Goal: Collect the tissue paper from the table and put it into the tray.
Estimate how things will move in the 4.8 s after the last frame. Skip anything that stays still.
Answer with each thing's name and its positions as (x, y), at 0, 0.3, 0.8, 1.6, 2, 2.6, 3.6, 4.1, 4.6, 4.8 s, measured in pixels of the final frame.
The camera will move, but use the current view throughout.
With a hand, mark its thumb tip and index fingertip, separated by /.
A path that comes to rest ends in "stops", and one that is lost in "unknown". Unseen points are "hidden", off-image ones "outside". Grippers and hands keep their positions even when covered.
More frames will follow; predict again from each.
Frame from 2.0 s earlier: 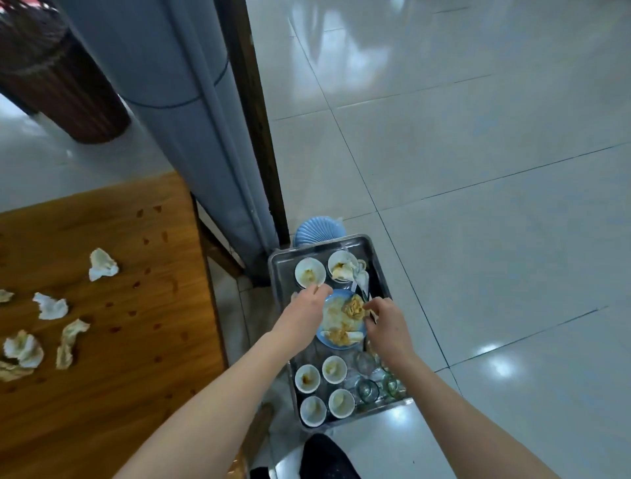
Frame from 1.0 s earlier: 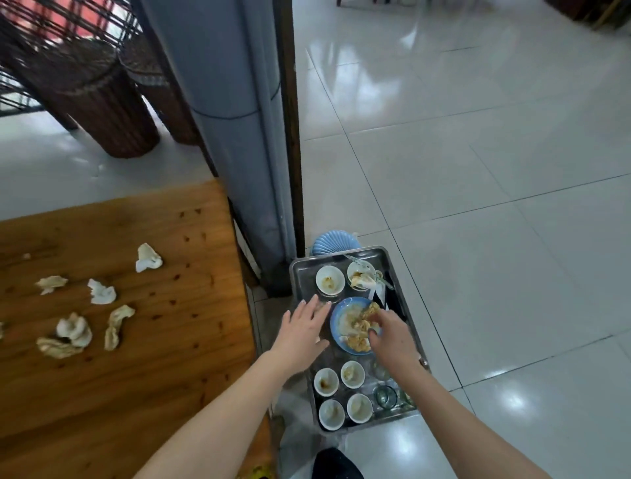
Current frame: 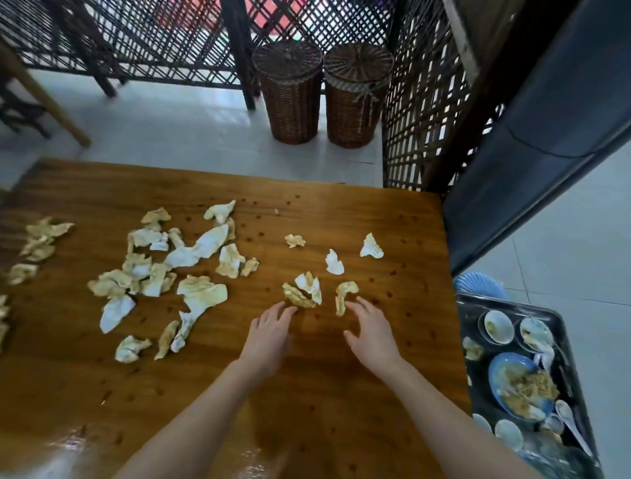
white and brown tissue clump: (304, 290) (308, 290) (316, 302) (309, 294) (305, 267) (315, 265) (418, 321) (492, 356) (525, 365) (531, 365)
curved stained tissue: (344, 295) (340, 299) (337, 303) (343, 301) (357, 261) (353, 263) (513, 360) (626, 410) (630, 437) (630, 437)
small white tissue: (334, 263) (334, 263) (329, 269) (345, 281) (365, 250) (353, 257) (499, 343) (593, 384) (590, 448) (590, 448)
triangular white tissue: (371, 247) (371, 247) (371, 247) (371, 247) (365, 241) (355, 253) (503, 336) (596, 381) (590, 448) (590, 448)
small yellowish tissue scrap: (295, 241) (295, 241) (295, 241) (295, 241) (296, 241) (305, 251) (424, 307) (516, 344) hidden hidden
left hand: (291, 329)/(295, 298) (290, 306)/(305, 274) (308, 302)/(322, 277) (295, 291)/(312, 274) (290, 262)/(305, 246) (293, 263)/(310, 244) (417, 322)/(444, 304) (513, 361)/(541, 346) (554, 364)/(581, 348) (567, 365)/(597, 349)
right hand: (343, 329)/(346, 297) (340, 307)/(331, 262) (340, 298)/(326, 268) (348, 292)/(343, 285) (363, 255)/(362, 245) (357, 264)/(351, 252) (515, 364)/(508, 338) (613, 416)/(606, 387) (630, 408)/(628, 380) outside

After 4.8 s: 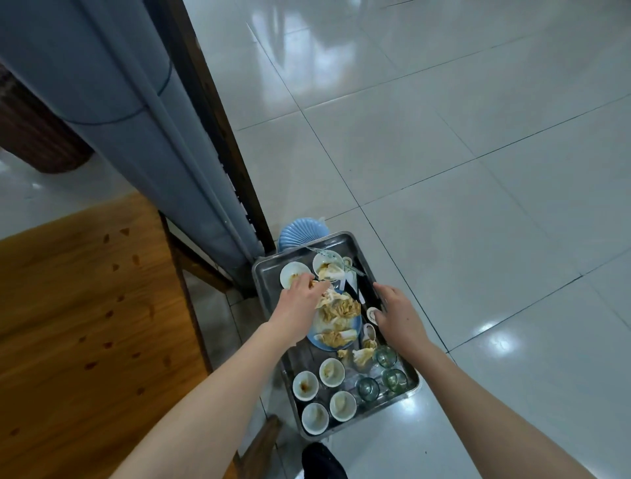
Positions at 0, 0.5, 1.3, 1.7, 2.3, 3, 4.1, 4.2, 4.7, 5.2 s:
white and brown tissue clump: (329, 298) (325, 318) (325, 318) hidden hidden hidden hidden hidden hidden hidden
left hand: (308, 306)/(327, 275) (304, 336)/(310, 283) outside outside outside outside outside outside outside outside
right hand: (377, 309)/(376, 280) (378, 319)/(377, 291) (116, 462)/(100, 421) outside outside outside outside outside outside outside

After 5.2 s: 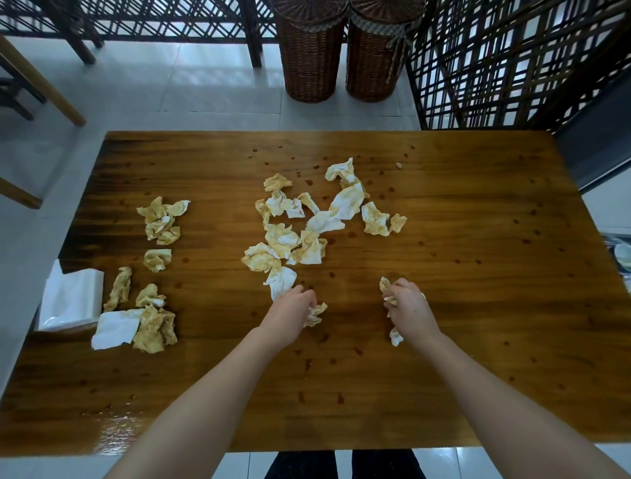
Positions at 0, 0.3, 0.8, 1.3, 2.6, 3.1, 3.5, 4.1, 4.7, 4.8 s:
large stained tissue: (390, 293) (378, 288) (377, 284) (389, 289) outside outside outside outside outside outside
crumpled stained tissue ball: (314, 314) (285, 290) (280, 276) (281, 272) (602, 346) outside outside outside outside outside
crumpled yellowish tissue: (260, 258) (260, 258) (257, 254) (275, 260) (611, 346) outside outside outside outside outside
left hand: (307, 307)/(317, 302) (270, 278)/(282, 264) (284, 281)/(276, 241) (273, 277)/(281, 244) (582, 352)/(611, 324) outside outside outside outside outside
right hand: (388, 299)/(381, 290) (378, 293)/(371, 283) (377, 289)/(371, 279) (388, 294)/(383, 286) outside outside outside outside outside outside

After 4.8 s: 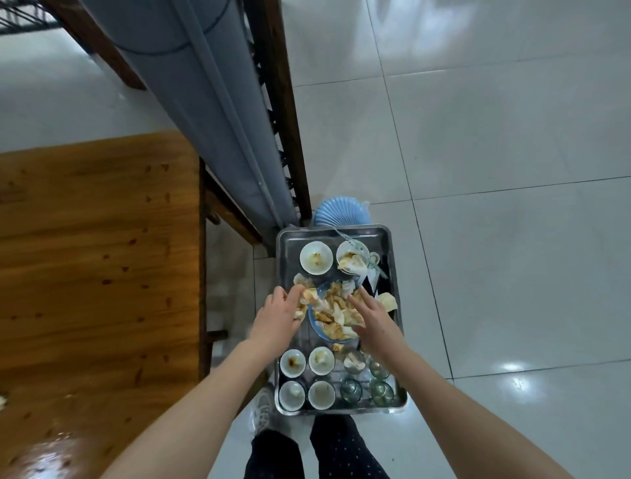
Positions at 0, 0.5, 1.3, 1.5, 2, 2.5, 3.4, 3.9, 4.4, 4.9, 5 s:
crumpled stained tissue ball: (306, 300) (333, 301) hidden hidden hidden hidden hidden hidden hidden hidden hidden
crumpled yellowish tissue: (310, 295) (338, 294) hidden hidden hidden hidden hidden hidden hidden hidden hidden
left hand: (299, 315)/(302, 286) (327, 315)/(330, 281) (240, 357)/(232, 315) (189, 392)/(177, 349) outside outside outside outside outside outside outside
right hand: (353, 325)/(346, 291) (374, 323)/(369, 292) (317, 345)/(312, 309) (271, 377)/(266, 338) (112, 475)/(105, 431) (1, 471)/outside outside outside outside outside outside

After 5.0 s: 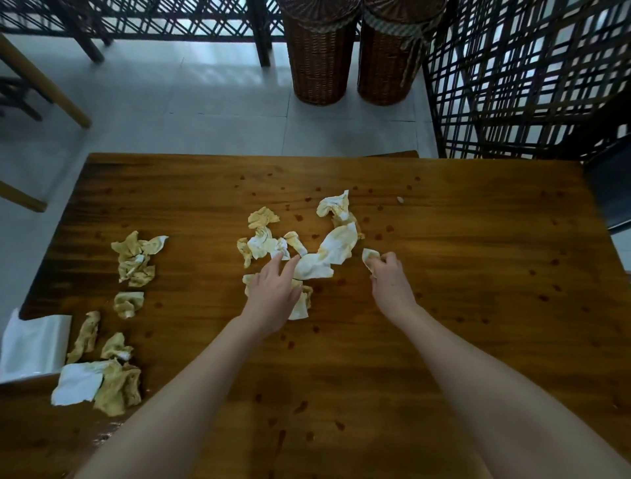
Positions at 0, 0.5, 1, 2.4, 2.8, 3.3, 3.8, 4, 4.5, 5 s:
white and yellow tissue: (371, 259) (380, 245) (405, 242) outside outside outside outside outside outside outside
small brownish tissue scrap: hidden (386, 253) (411, 249) hidden hidden hidden hidden hidden hidden hidden
pointed stained tissue: (334, 205) (334, 205) (339, 210) (449, 283) outside outside outside outside outside outside
long white stained tissue: (335, 246) (335, 246) (345, 242) (460, 320) outside outside outside outside outside outside
left hand: (300, 281)/(296, 252) (333, 259)/(344, 209) (336, 249)/(348, 222) (425, 319)/(460, 282) outside outside outside outside outside outside
right hand: (378, 274)/(367, 258) (391, 253)/(382, 235) (413, 253)/(410, 235) outside outside outside outside outside outside outside

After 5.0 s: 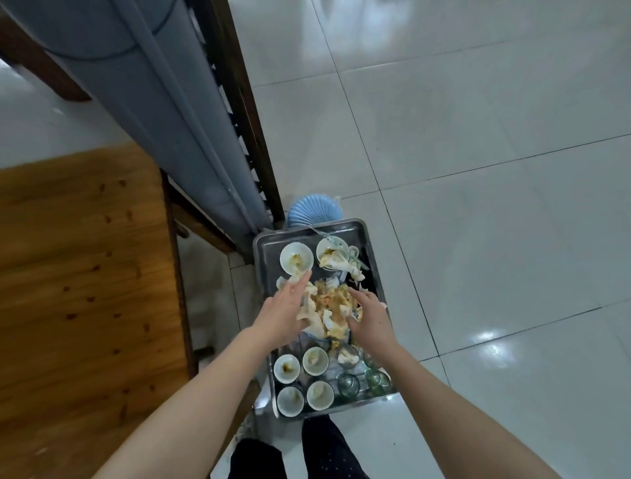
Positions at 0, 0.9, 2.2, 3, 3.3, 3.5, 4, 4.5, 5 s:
long white stained tissue: (311, 315) (259, 330) hidden hidden hidden hidden hidden hidden hidden
left hand: (307, 320)/(308, 268) (209, 356)/(191, 307) outside outside outside outside outside outside outside
right hand: (348, 314)/(348, 287) (301, 340)/(294, 306) outside outside outside outside outside outside outside

